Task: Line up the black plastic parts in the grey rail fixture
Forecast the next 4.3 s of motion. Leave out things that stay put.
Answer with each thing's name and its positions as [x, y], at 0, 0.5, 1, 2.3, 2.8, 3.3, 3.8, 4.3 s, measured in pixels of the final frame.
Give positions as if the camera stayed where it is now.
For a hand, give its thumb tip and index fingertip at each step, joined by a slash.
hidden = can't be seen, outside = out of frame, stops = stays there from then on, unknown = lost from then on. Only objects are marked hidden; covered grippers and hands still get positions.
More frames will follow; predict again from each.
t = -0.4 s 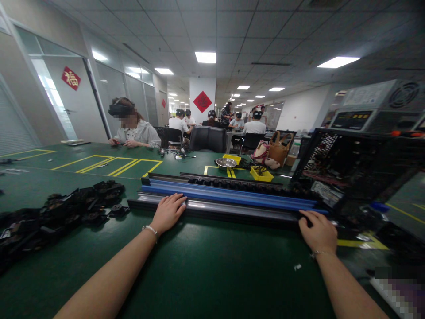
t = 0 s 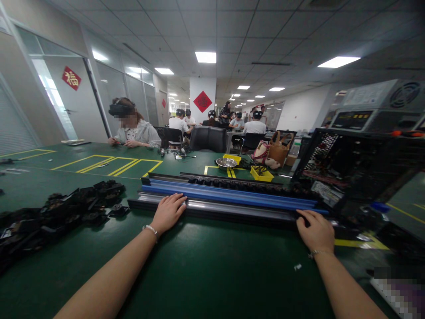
small black plastic part: [305, 220] [304, 220] [299, 219] [287, 216] [286, 216] [286, 215] [282, 215] [279, 214]
left hand: [185, 205]/[187, 198] [185, 205]/[187, 198] [185, 205]/[187, 198] [204, 207]/[204, 198] stops
right hand: [302, 218]/[298, 212] [301, 218]/[297, 212] [294, 217]/[291, 210] [285, 214]/[284, 208] [284, 214]/[283, 208] [283, 214]/[282, 208] [281, 215]/[280, 208] [277, 215]/[276, 208]

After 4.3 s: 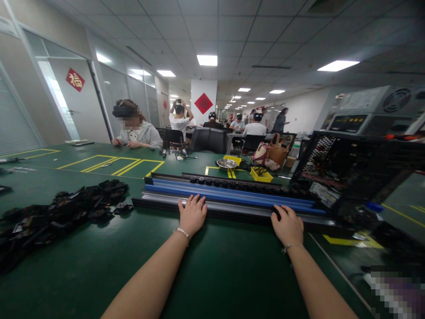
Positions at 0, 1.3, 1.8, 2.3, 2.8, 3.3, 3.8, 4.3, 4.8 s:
small black plastic part: [278, 214] [271, 213] [269, 213] [268, 213] [266, 213] [265, 213] [263, 213] [261, 213] [258, 213]
right hand: [275, 214]/[275, 207] [270, 213]/[270, 206] [267, 212]/[267, 206] [267, 213]/[267, 206] [265, 213]/[265, 205] [264, 213]/[263, 205] [262, 213]/[261, 205] [258, 214]/[257, 205] [256, 214]/[255, 205]

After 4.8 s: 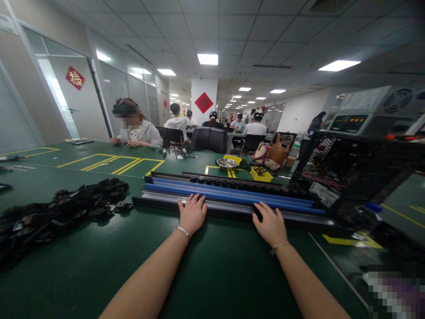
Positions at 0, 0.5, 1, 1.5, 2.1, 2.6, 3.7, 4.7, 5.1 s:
small black plastic part: [258, 213] [255, 212] [251, 211] [250, 211] [248, 211] [249, 210] [245, 209] [241, 208] [238, 208]
right hand: [255, 213]/[255, 205] [252, 214]/[252, 204] [248, 215]/[249, 204] [247, 216]/[248, 203] [244, 218]/[246, 203] [249, 216]/[253, 205] [246, 218]/[248, 206] [242, 221]/[244, 207] unknown

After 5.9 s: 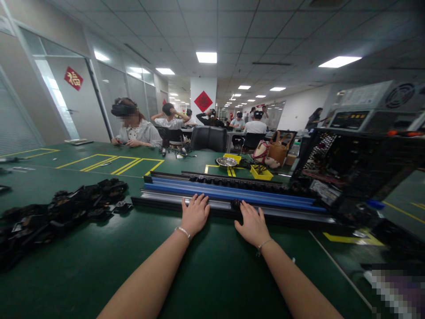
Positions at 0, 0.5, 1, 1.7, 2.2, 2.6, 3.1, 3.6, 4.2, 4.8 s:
small black plastic part: [236, 206] [233, 207] [230, 206] [227, 205] [226, 206] [222, 205] [220, 205] [218, 204] [214, 203] [213, 202]
left hand: [209, 206]/[209, 198] [217, 212]/[216, 201] [217, 213]/[216, 201] [217, 213]/[216, 198] [220, 219]/[226, 202] [222, 221]/[228, 204] [222, 220]/[225, 202] [221, 220]/[224, 204] [220, 220]/[220, 203] [219, 220]/[219, 203]

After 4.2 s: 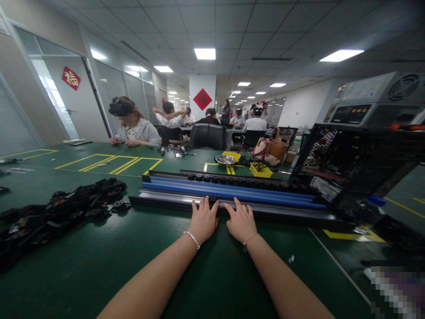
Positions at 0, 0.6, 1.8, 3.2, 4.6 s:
small black plastic part: [212, 201] [212, 201] [205, 200] [194, 198] hidden
left hand: [218, 218]/[218, 201] [218, 218]/[218, 201] [212, 216]/[209, 200] [205, 218]/[198, 199] unknown

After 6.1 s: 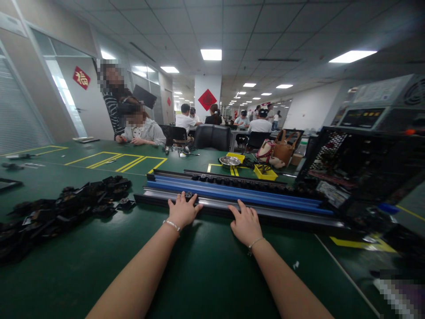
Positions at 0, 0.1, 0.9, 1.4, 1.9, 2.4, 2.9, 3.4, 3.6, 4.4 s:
small black plastic part: [189, 196] [187, 196] [184, 196] [181, 195] [178, 195] [175, 195] [172, 195] [168, 194] [166, 193] [160, 192]

